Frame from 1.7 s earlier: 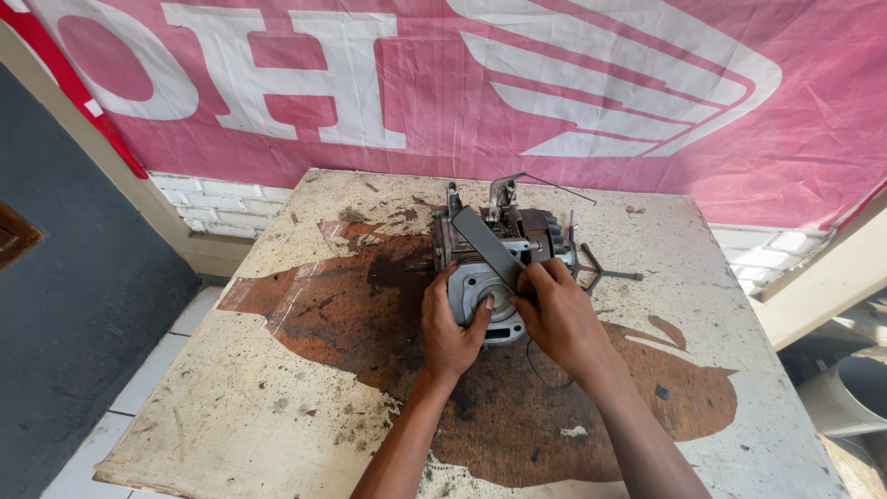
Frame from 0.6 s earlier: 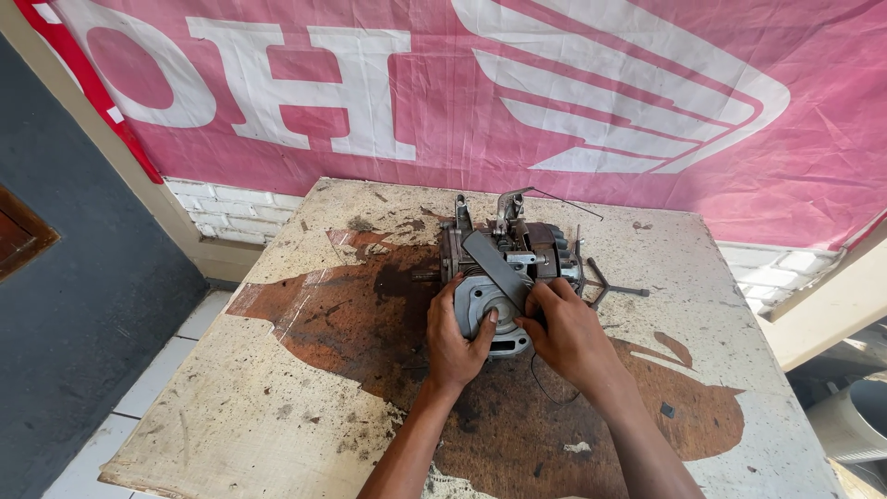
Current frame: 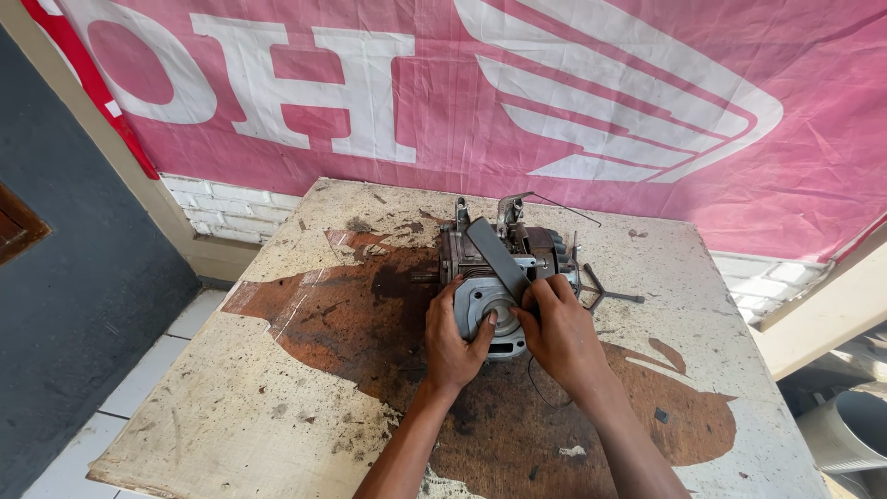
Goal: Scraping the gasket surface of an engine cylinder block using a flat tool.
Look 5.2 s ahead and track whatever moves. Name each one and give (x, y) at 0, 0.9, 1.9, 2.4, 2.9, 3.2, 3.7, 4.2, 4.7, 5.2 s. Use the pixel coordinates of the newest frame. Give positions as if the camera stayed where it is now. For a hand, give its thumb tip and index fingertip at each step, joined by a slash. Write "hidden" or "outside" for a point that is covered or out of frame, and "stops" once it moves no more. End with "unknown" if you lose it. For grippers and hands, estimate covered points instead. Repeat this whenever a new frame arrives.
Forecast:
flat dark grey scraping bar: (506, 269) (499, 282) (502, 271) (506, 284) (500, 275) (509, 282) (505, 269) (601, 263) (504, 270) (640, 276)
left hand: (494, 312)/(463, 278) (498, 319)/(460, 278) (500, 329)/(462, 277) (502, 329)/(450, 279) (510, 336)/(474, 286) (519, 353)/(474, 289) (514, 343)/(468, 288) stops
right hand: (516, 311)/(531, 311) (520, 316)/(528, 314) (519, 308)/(529, 312) (530, 316)/(535, 313) (523, 312)/(529, 310) (527, 321)/(536, 317) (519, 311)/(529, 310) (575, 295)/(596, 288) (517, 315)/(524, 299) (607, 275)/(618, 254)

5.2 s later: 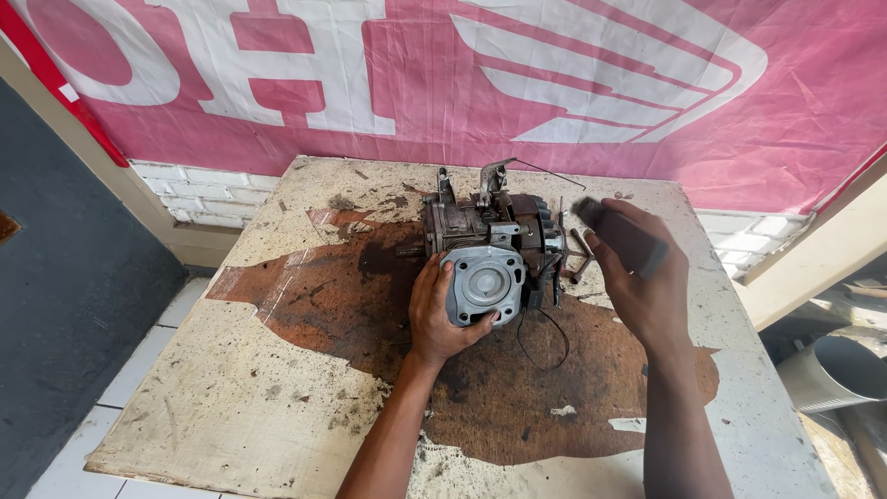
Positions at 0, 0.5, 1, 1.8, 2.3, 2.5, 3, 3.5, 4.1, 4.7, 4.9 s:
flat dark grey scraping bar: (619, 236) (506, 276) (464, 315) (464, 329) (493, 310) (484, 315) (462, 325) (485, 318) (481, 319) (470, 319) (490, 318)
left hand: (495, 309)/(451, 262) (494, 312)/(451, 262) (486, 323)/(447, 261) (477, 333)/(448, 266) stops
right hand: (587, 237)/(597, 215) (506, 299)/(498, 251) (488, 348)/(475, 316) (503, 351)/(478, 311) (515, 347)/(504, 307) (507, 349)/(493, 314) (493, 354)/(476, 322) (511, 350)/(495, 319) (508, 346)/(494, 314) (498, 352)/(486, 319) (513, 351)/(502, 317)

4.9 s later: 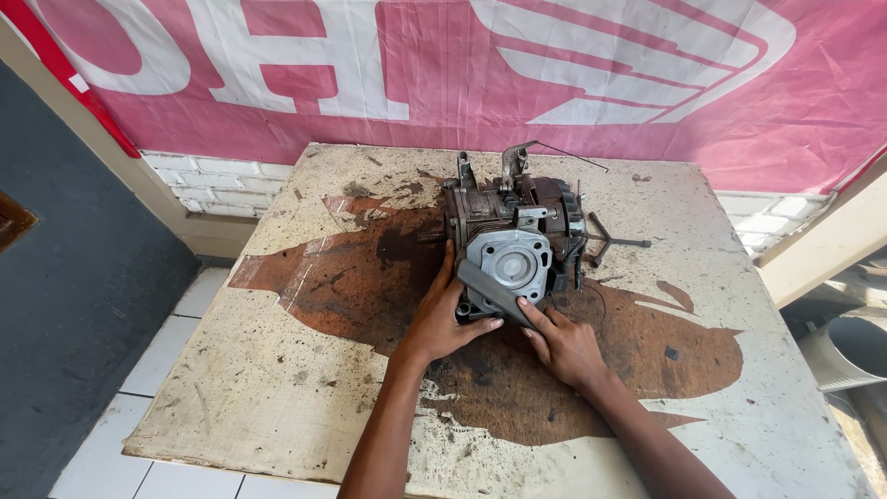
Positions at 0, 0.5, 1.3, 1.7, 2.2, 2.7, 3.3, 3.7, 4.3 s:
flat dark grey scraping bar: (504, 299) (491, 295) (457, 345) (487, 297) (491, 286) (496, 288) (475, 285) (485, 292) (501, 286)
left hand: (497, 319)/(471, 253) (493, 312)/(474, 255) (489, 317)/(467, 257) (491, 312)/(465, 261) (497, 314)/(470, 258) (483, 308)/(473, 255) (482, 304)/(466, 257) (485, 298)/(472, 257) (484, 297)/(474, 261)
right hand: (527, 332)/(516, 298) (515, 328)/(507, 297) (499, 358)/(482, 335) (517, 331)/(504, 303) (506, 331)/(501, 295) (508, 339)/(506, 296) (496, 344)/(490, 298) (502, 341)/(504, 295) (500, 341)/(515, 289)

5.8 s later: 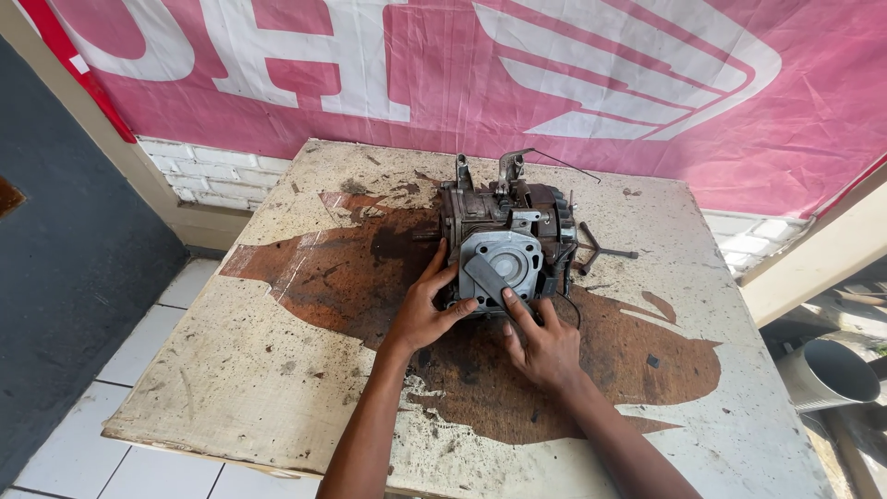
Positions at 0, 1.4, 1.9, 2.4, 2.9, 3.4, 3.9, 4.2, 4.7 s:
left hand: (480, 300)/(466, 254) (478, 293)/(466, 253) (474, 289)/(465, 252) (473, 288)/(464, 253) (473, 288)/(464, 255) (473, 289)/(465, 255) (473, 289)/(465, 256) (467, 282)/(466, 256) (441, 270)/(451, 247)
right hand: (507, 324)/(503, 291) (518, 309)/(510, 282) (512, 323)/(499, 299) (518, 311)/(508, 285) (515, 320)/(506, 294) (515, 319)/(507, 291) (511, 318)/(502, 292) (510, 320)/(496, 297) (498, 328)/(492, 298)

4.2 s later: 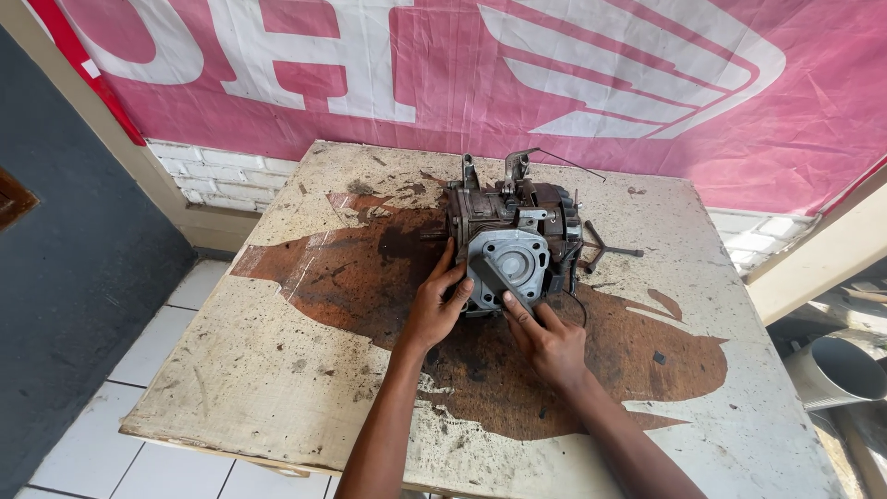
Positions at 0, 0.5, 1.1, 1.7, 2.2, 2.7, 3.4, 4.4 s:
left hand: (472, 280)/(470, 255) (446, 269)/(455, 246) (457, 272)/(469, 260) stops

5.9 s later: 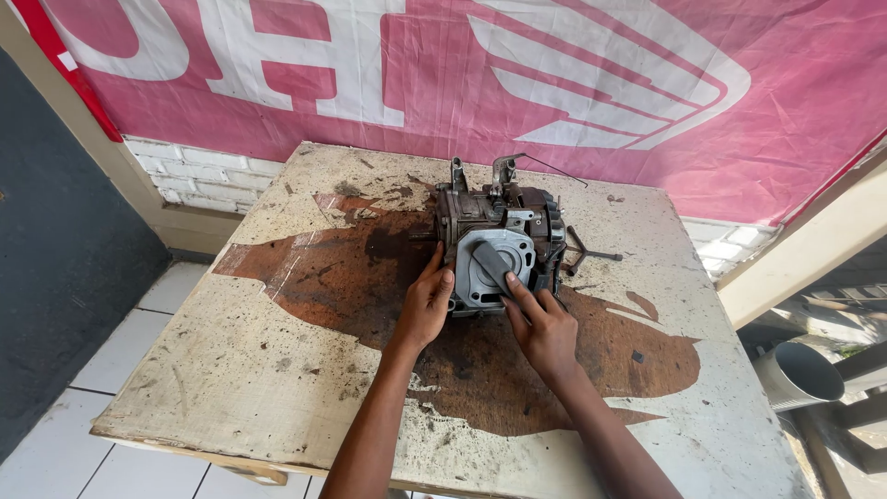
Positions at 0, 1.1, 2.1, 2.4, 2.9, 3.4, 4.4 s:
flat dark grey scraping bar: (510, 284) (500, 285) (504, 294) (503, 287) (497, 300) (499, 289) (500, 286)
right hand: (506, 304)/(505, 277) (495, 307)/(492, 280) (491, 305)/(498, 279) (492, 290)/(503, 279) (486, 299)/(481, 278) (487, 293)/(483, 271) (489, 291)/(486, 268)

